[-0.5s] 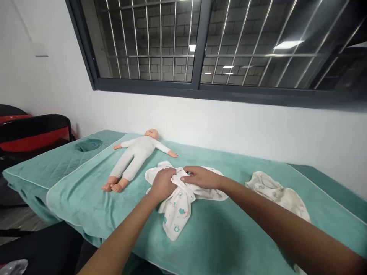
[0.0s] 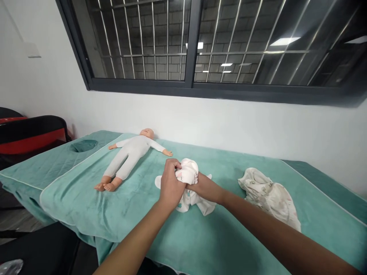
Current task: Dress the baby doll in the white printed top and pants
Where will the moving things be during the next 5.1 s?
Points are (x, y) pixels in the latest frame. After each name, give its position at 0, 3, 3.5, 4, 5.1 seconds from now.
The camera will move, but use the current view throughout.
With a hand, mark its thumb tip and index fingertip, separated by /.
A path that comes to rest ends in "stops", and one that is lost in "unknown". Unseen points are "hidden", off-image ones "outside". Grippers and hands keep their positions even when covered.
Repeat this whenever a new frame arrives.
white printed baby top: (256, 183) (272, 191) (268, 184) (201, 177) (209, 199)
left hand: (183, 173)/(180, 169) (191, 183)/(188, 176) (198, 180)/(197, 174) (179, 168)/(182, 165) (195, 164)/(195, 159)
right hand: (185, 183)/(181, 173) (305, 215)/(295, 200) (268, 165)/(264, 159) (189, 189)/(183, 181) (202, 162)/(200, 161)

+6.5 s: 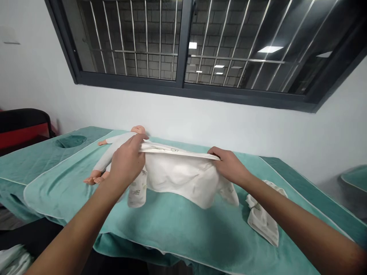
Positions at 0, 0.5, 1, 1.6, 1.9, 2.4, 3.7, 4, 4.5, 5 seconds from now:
white printed baby top: (181, 175) (181, 178) (180, 170) (179, 167) (178, 165) (178, 166) (178, 166) (182, 170) (178, 168) (176, 166)
left hand: (139, 151)/(146, 140) (158, 150)/(155, 150) (163, 152)/(164, 149) (173, 156)/(173, 150) (172, 155)/(172, 147) (173, 157)/(172, 151) (200, 181)/(197, 184) (175, 161)/(175, 162) (142, 154)/(142, 152) (153, 157)/(155, 155)
right hand: (217, 162)/(209, 161) (205, 159)/(206, 161) (197, 157)/(198, 156) (182, 159)/(188, 154) (184, 157)/(188, 148) (184, 158)/(189, 153) (219, 160)/(220, 162) (213, 161)/(213, 156) (203, 164)/(203, 161) (193, 161)/(194, 156)

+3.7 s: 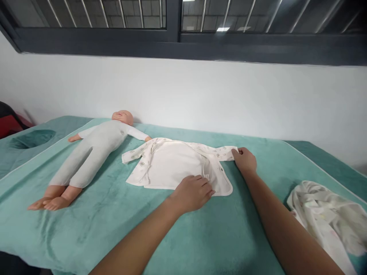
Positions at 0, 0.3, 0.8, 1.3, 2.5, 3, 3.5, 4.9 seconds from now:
left hand: (213, 192)/(208, 193) (172, 165)/(174, 164) (124, 153)/(125, 149) (141, 156)/(146, 152) (131, 152)/(137, 153) (140, 163)/(144, 159) (143, 179)/(146, 172) (137, 174)/(141, 173)
right hand: (235, 151)/(236, 153) (229, 154)/(227, 147) (213, 158)/(212, 153) (200, 159)/(200, 150) (139, 187)/(145, 170) (176, 202)/(182, 180) (219, 170)/(226, 166) (154, 149)/(160, 148)

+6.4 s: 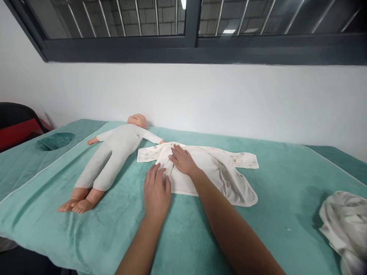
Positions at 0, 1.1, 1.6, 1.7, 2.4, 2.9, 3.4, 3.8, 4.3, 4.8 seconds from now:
left hand: (166, 178)/(167, 172) (173, 186)/(173, 177) (172, 185)/(172, 174) (172, 185)/(171, 174) (167, 184)/(168, 175) (170, 186)/(173, 184) (169, 186)/(171, 184) stops
right hand: (170, 156)/(170, 149) (179, 144)/(176, 141) (182, 146)/(183, 141) (181, 150)/(184, 142) (168, 186)/(167, 171) (184, 163)/(188, 153) (202, 166)/(209, 157) (202, 181)/(209, 168) (193, 158)/(200, 150) (178, 160)/(183, 151)

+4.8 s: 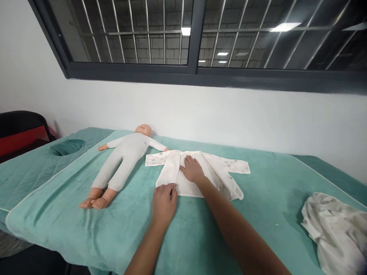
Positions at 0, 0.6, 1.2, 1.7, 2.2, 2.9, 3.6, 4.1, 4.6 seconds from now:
baby doll: (130, 148) (130, 148) (130, 148) (132, 149) (132, 147) (210, 159) (211, 169) (213, 172) (208, 172)
white printed baby top: (196, 173) (196, 175) (187, 176) (187, 176) (187, 176) (187, 176) (187, 176) (192, 181) (187, 177)
left hand: (173, 188)/(177, 187) (171, 189)/(174, 186) (151, 174)/(156, 172) (119, 150)/(123, 157) (117, 146)/(127, 150) (202, 165)/(203, 162) (199, 170)/(201, 173) (188, 173)/(193, 168) (171, 155)/(170, 155)
right hand: (181, 166)/(185, 158) (188, 161)/(192, 154) (195, 170)/(197, 163) (148, 136)/(155, 136) (139, 130)/(138, 135) (209, 132)/(202, 134) (205, 145)/(205, 139) (182, 154)/(184, 150) (178, 153)/(181, 151)

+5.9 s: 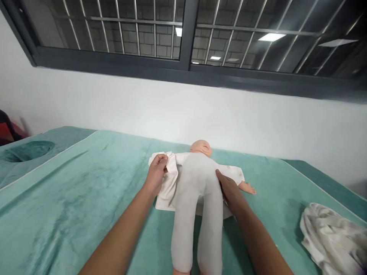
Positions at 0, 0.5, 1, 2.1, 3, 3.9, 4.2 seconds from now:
baby doll: (199, 177) (195, 175) (188, 181) (191, 176) (185, 184) (181, 185) (184, 181)
white printed baby top: (171, 183) (175, 173) (165, 169) (179, 170) (173, 175) (168, 176) (171, 174)
left hand: (168, 157)/(167, 161) (185, 148)/(184, 151) (192, 160)/(191, 162) (208, 185)/(203, 193) (136, 169)/(139, 161) (135, 172)/(135, 163) (183, 170)/(178, 161)
right hand: (216, 170)/(212, 177) (208, 172)/(207, 169) (197, 172)/(196, 172) (204, 171)/(198, 166) (199, 175)/(197, 165) (197, 174)/(194, 167) (196, 174)/(193, 166)

